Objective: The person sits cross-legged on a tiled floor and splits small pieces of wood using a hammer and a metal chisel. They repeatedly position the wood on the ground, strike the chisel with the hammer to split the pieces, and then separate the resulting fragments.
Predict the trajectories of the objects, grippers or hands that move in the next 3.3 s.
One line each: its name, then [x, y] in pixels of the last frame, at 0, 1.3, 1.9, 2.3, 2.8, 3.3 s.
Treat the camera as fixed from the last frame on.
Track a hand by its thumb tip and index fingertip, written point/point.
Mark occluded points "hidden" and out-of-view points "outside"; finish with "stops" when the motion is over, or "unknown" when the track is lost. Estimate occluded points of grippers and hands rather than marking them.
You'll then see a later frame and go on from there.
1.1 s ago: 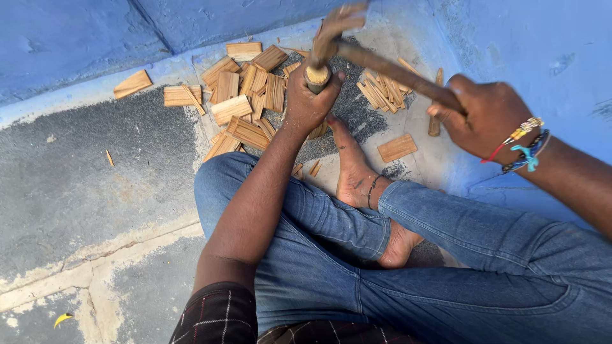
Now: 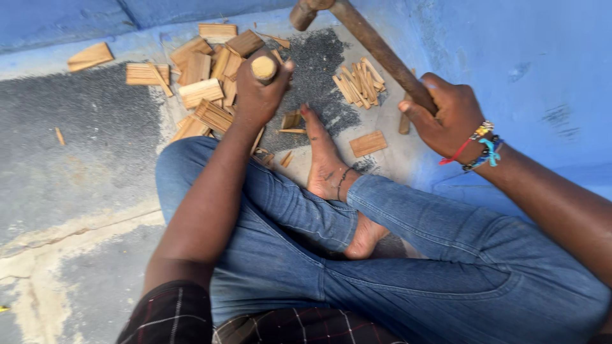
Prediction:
claw hammer with brown handle: [368, 43] [400, 55] [436, 51] [441, 53] [418, 52] [410, 52]
metal chisel with wooden handle: [265, 71] [282, 43] [290, 57] [292, 62] [290, 64] [260, 40]
left hand: [291, 64]/[280, 75] [309, 42]/[297, 58] [314, 52]/[295, 64] [317, 58]/[300, 68] [316, 58]/[299, 71] [289, 40]/[280, 46]
right hand: [402, 105]/[421, 104] [401, 103]/[436, 105] [420, 85]/[439, 88] [416, 85]/[437, 83] [416, 91]/[446, 96] [409, 92]/[438, 101]

